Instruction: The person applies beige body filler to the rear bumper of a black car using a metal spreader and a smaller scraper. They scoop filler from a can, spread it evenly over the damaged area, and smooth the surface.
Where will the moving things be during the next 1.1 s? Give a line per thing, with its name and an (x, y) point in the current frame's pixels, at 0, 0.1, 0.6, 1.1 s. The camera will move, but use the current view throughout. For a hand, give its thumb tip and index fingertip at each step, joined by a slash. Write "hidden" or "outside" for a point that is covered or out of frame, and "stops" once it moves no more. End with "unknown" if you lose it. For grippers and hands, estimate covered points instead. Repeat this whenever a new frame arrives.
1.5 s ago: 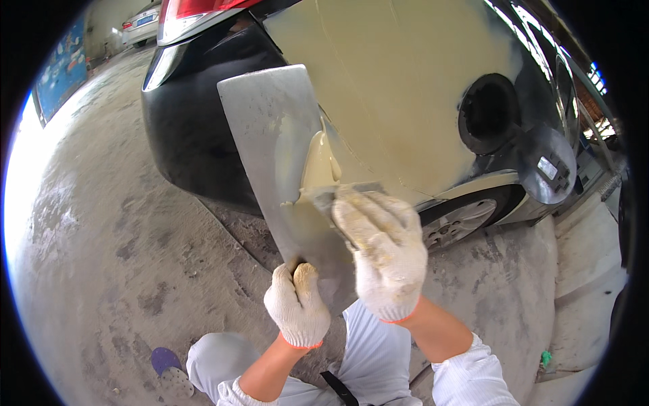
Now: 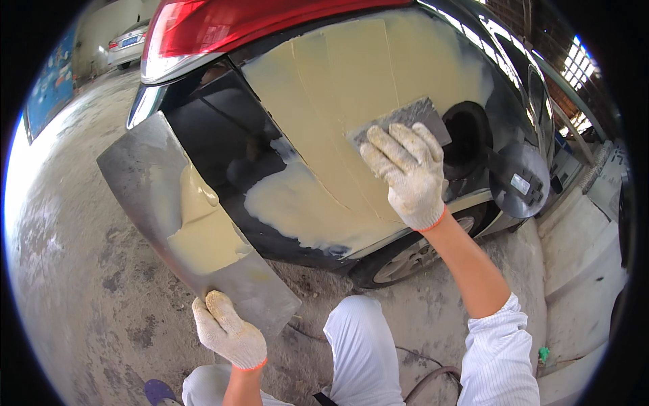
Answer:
large metal filler spreader: (195, 225) (201, 226) (225, 226) (254, 231)
small metal scraper: (400, 132) (402, 152) (413, 211) (359, 267)
left hand: (210, 295)/(221, 299) (213, 295)/(225, 301) (232, 295)/(243, 302) (262, 292)/(270, 296)
right hand: (384, 168)/(369, 150) (387, 187)/(373, 170) (398, 235)/(392, 226) (362, 290)/(364, 271)

